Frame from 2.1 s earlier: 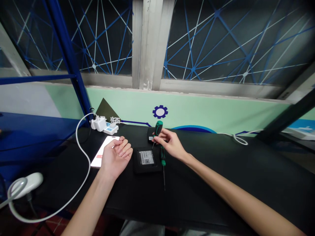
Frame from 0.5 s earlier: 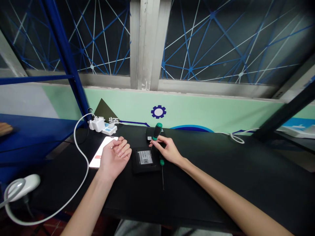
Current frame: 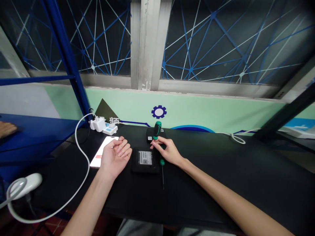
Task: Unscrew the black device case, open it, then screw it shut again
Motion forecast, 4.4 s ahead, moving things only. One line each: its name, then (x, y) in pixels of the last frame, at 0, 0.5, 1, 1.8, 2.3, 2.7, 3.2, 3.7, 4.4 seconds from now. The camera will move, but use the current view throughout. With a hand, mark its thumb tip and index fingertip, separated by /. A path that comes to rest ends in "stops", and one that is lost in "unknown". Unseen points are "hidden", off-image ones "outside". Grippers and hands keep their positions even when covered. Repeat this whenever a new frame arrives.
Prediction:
right hand: (152, 143)/(152, 146) (153, 141)/(151, 141) (155, 139)/(158, 140) (156, 139)/(155, 137) (153, 141)/(156, 140) (153, 140)/(159, 139) (153, 140)/(157, 139) stops

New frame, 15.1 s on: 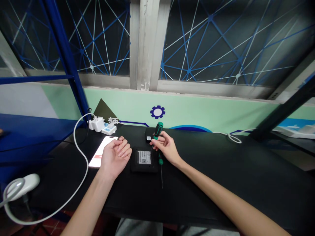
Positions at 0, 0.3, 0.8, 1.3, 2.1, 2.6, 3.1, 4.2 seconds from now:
green and black thick-handled screwdriver: (157, 132) (156, 132) (156, 132) (171, 133) (155, 149) (156, 155) (156, 151) hidden
right hand: (153, 139)/(156, 137) (155, 139)/(153, 138) (155, 139)/(154, 138) (164, 133)/(164, 135) (155, 149)/(157, 151) (155, 155)/(158, 156) (152, 148)/(156, 151) unknown

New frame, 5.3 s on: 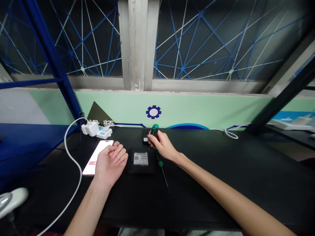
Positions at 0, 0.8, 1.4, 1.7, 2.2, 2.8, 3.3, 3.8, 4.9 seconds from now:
right hand: (148, 135)/(150, 139) (149, 141)/(146, 138) (150, 138)/(149, 137) (147, 139)/(152, 138) (148, 140)/(151, 139) (148, 141)/(150, 139) (149, 140)/(150, 139) stops

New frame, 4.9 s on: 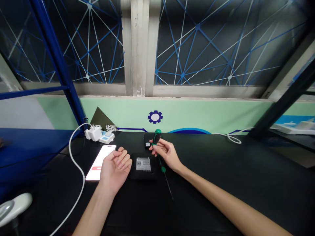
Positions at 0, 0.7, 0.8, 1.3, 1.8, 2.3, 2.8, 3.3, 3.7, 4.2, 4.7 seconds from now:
right hand: (153, 146)/(150, 142) (153, 146)/(150, 144) (151, 147)/(152, 146) (153, 146)/(151, 143) (153, 146)/(151, 143) (153, 146)/(151, 142) (150, 149)/(154, 146) (150, 148)/(155, 147) (152, 147)/(151, 146) (152, 146)/(151, 145) (152, 145)/(150, 143)

